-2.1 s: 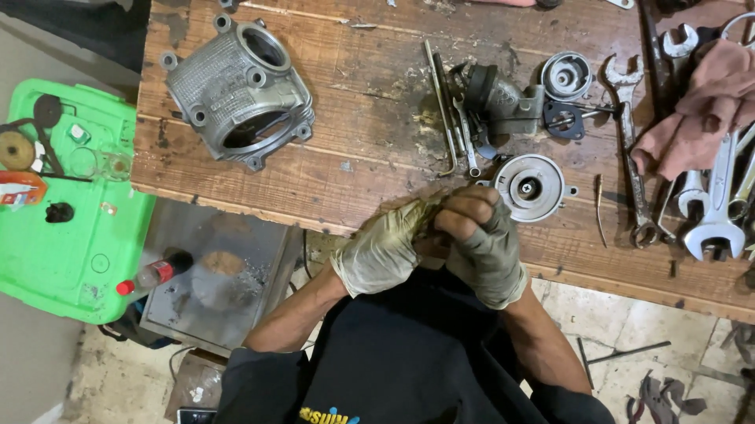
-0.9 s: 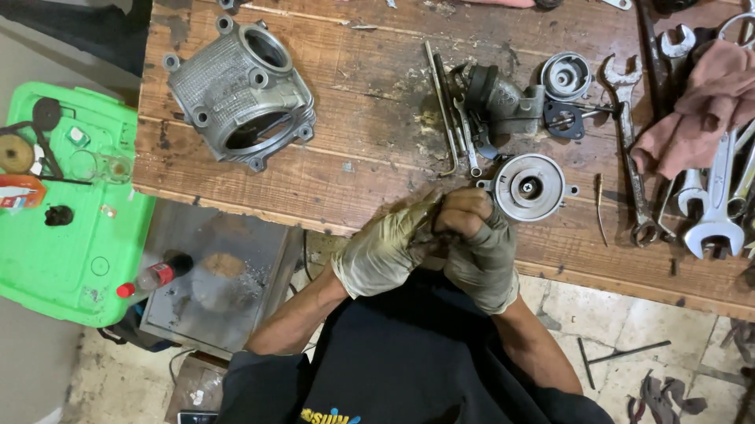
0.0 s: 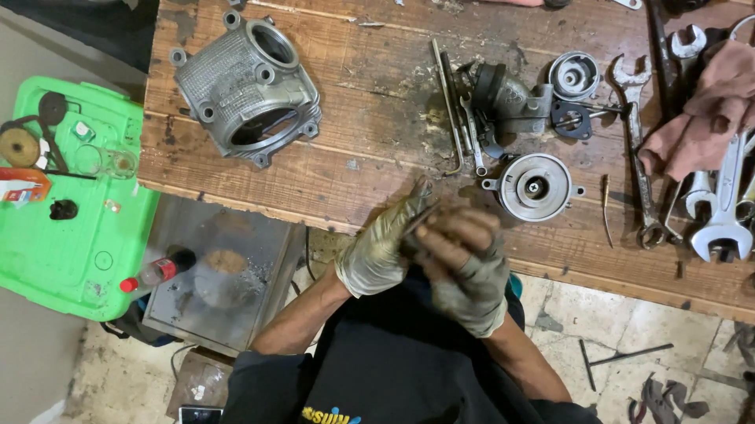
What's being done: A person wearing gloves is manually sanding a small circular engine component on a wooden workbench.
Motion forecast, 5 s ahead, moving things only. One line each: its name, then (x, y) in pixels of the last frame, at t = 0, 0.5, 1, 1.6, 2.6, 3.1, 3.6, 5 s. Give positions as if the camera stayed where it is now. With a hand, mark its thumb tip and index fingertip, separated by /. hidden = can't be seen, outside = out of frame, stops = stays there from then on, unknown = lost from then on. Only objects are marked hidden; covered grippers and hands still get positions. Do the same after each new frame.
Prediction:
small round metal engine cap: (416, 224) (403, 213) (411, 209) (422, 213) (427, 210) (424, 210) (418, 212) (419, 214)
small dark piece of sandpaper: (425, 219) (464, 204) (457, 208) (437, 211) (440, 207) (434, 208) hidden (443, 205)
left hand: (435, 256)/(439, 192) (426, 235)/(417, 183) (445, 214)/(430, 190) (430, 221)/(424, 202) (437, 214)/(445, 191) (428, 212)/(439, 192) (430, 221)/(439, 195) (442, 227)/(430, 209)
right hand: (415, 250)/(417, 229) (473, 216)/(480, 205) (462, 209)/(479, 211) (438, 213)/(443, 216) (463, 215)/(444, 204) (456, 214)/(433, 206) (447, 212)/(423, 212) (448, 200)/(454, 205)

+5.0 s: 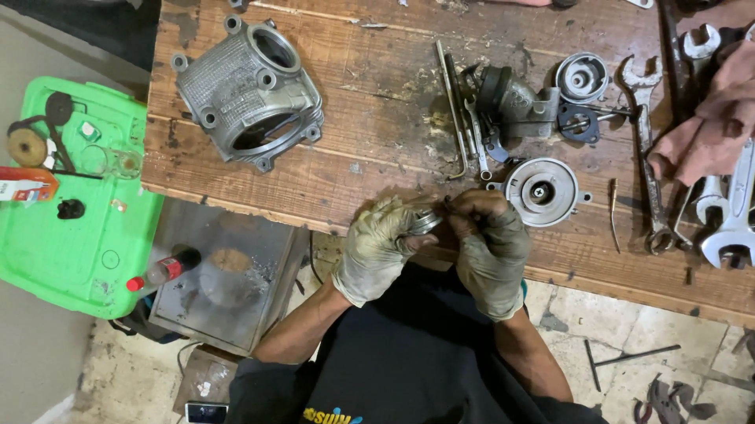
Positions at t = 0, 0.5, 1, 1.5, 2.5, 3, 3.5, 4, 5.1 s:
small dark piece of sandpaper: (448, 211) (441, 212) hidden hidden hidden (424, 214) (426, 215) (428, 215) hidden
left hand: (447, 234)/(435, 216) (445, 225)/(432, 207) (413, 214)/(419, 200) (425, 214)/(429, 204) (419, 213)/(426, 199) (421, 212)/(426, 199) stops
right hand: (453, 207)/(460, 211) (442, 208)/(449, 214) (433, 238)/(423, 227) (437, 227)/(420, 216) (415, 234)/(407, 221) (442, 221)/(425, 211) (416, 232)/(415, 216) (440, 229)/(429, 211) (427, 222)/(433, 228)

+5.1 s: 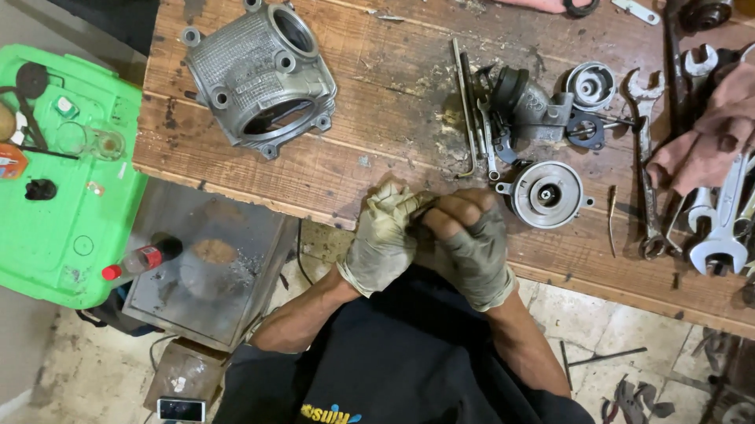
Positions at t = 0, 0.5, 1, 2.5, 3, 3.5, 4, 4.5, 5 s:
right hand: (434, 219)/(440, 225) (460, 217)/(445, 205) (447, 225)/(436, 220) (448, 199)/(454, 198) (448, 198)/(457, 198) (448, 198)/(452, 201) (445, 226)/(431, 203) (455, 220)/(437, 204) (438, 217)/(426, 217)

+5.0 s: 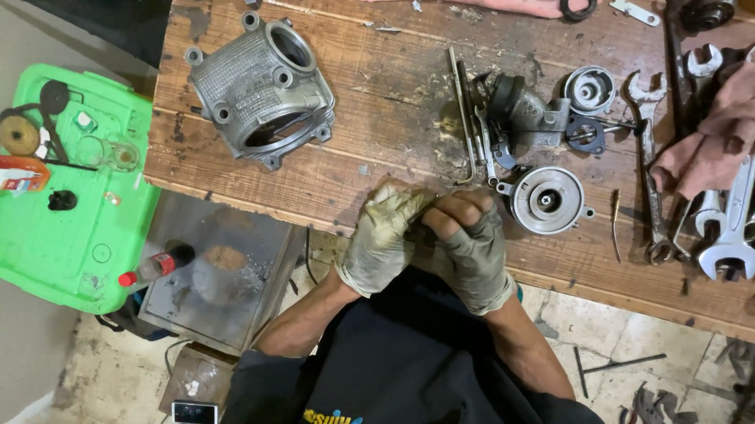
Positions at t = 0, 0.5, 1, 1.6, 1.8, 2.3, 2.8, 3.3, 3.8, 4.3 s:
left hand: (427, 202)/(427, 207) (433, 208)/(432, 212) (441, 225)/(441, 200) (445, 227)/(442, 197) (443, 214)/(438, 197) (435, 216)/(433, 195) (437, 211)/(429, 189) (440, 206)/(428, 187) (441, 202)/(429, 190) (440, 211)/(428, 195)
right hand: (437, 222)/(426, 222) (454, 211)/(439, 205) (452, 208)/(446, 209) (459, 219)/(445, 212) (433, 236)/(433, 217) (443, 236)/(431, 218) (452, 221)/(434, 213) (444, 231)/(427, 214) (423, 229)/(420, 222) (452, 208)/(444, 209)

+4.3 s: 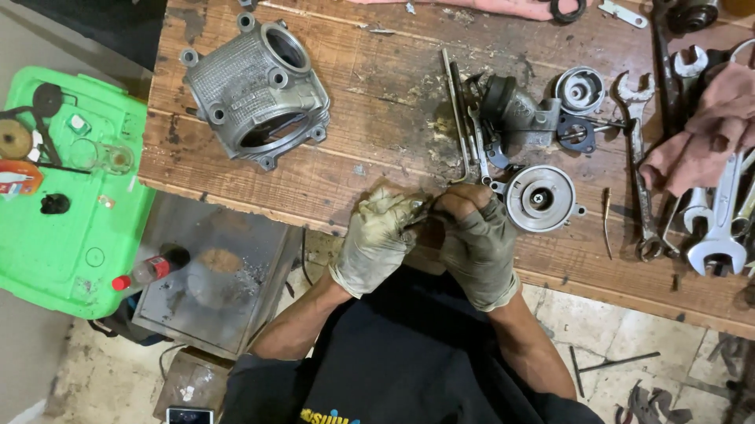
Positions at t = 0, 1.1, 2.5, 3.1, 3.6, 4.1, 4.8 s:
left hand: (434, 209)/(421, 194) (432, 225)/(430, 194) (424, 232)/(422, 194) (426, 227)/(425, 192) stops
right hand: (445, 207)/(437, 207) (450, 229)/(434, 209) (447, 221)/(433, 203) (449, 225)/(431, 207) (430, 235)/(425, 218) (423, 231)/(423, 212) (425, 231)/(421, 216)

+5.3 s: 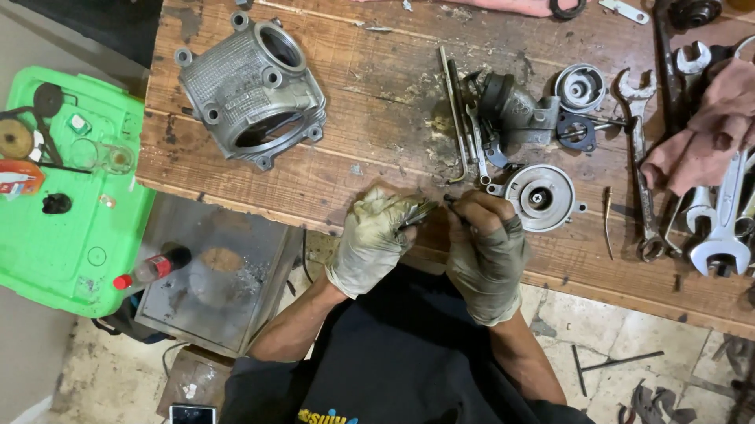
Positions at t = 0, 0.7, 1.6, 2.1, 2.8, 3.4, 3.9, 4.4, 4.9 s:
small dark piece of sandpaper: (449, 201) (443, 198) (421, 213) (431, 208) hidden hidden (432, 208) stops
right hand: (454, 208)/(455, 208) (453, 216)/(443, 200) (439, 212)/(416, 211) (453, 214)/(435, 200) (421, 218)/(411, 211) (418, 226)/(407, 218) (448, 201)/(436, 201) (410, 222)/(403, 215) (434, 201)/(427, 205)

